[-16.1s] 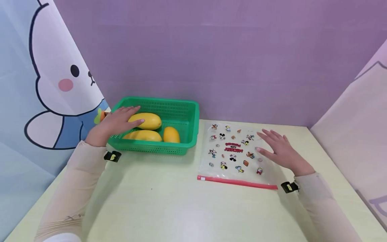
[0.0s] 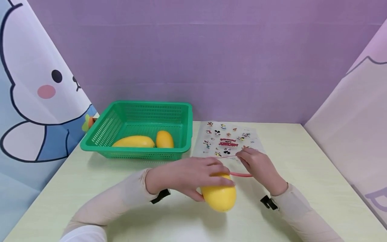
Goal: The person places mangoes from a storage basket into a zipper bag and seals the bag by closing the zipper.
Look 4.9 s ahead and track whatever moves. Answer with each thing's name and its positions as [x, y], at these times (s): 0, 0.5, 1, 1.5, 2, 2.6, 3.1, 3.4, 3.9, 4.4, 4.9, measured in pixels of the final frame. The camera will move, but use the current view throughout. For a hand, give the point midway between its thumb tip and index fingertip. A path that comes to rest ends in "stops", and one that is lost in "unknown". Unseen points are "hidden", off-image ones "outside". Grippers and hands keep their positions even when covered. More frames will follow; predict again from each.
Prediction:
large yellow mango: [218, 190] [225, 194] [230, 192] [233, 188] [232, 182] [234, 176] [232, 171] [231, 171] [230, 171] [228, 167] [227, 165]
left hand: [217, 194] [225, 199] [230, 200] [235, 195] [235, 189] [234, 183] [234, 176] [234, 177] [234, 176] [235, 169] [233, 166]
right hand: [237, 159] [237, 159] [237, 159] [237, 159] [237, 158] [238, 155] [239, 153] [240, 151] [240, 150] stops

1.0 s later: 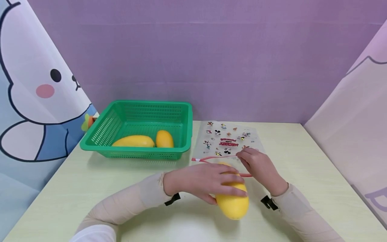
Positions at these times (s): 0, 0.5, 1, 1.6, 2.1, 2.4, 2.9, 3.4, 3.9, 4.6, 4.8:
large yellow mango: [230, 192] [233, 188] [233, 182] [234, 176] [232, 171] [231, 171] [231, 171] [228, 167] [227, 165] stops
left hand: [230, 200] [235, 195] [235, 189] [234, 183] [234, 176] [234, 177] [234, 176] [235, 169] [234, 166] stops
right hand: [237, 159] [237, 159] [237, 158] [239, 154] [240, 153] [240, 151] [240, 150] [240, 149] [239, 148] stops

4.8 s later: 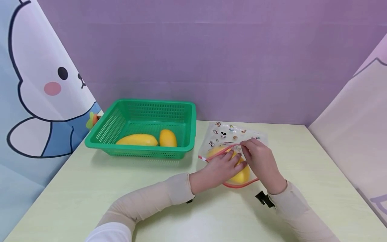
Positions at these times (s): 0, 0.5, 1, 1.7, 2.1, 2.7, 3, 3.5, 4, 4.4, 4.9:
left hand: [237, 165] [236, 164] [238, 163] [239, 162] [238, 162] [238, 163] [240, 164] [240, 166] [242, 172] [240, 175] [238, 179]

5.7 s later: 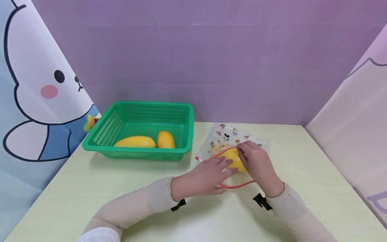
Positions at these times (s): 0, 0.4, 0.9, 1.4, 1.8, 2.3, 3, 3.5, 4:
left hand: [230, 181] [227, 178] [222, 173] [216, 166] [212, 162] [203, 156] [191, 146] [184, 142] unknown

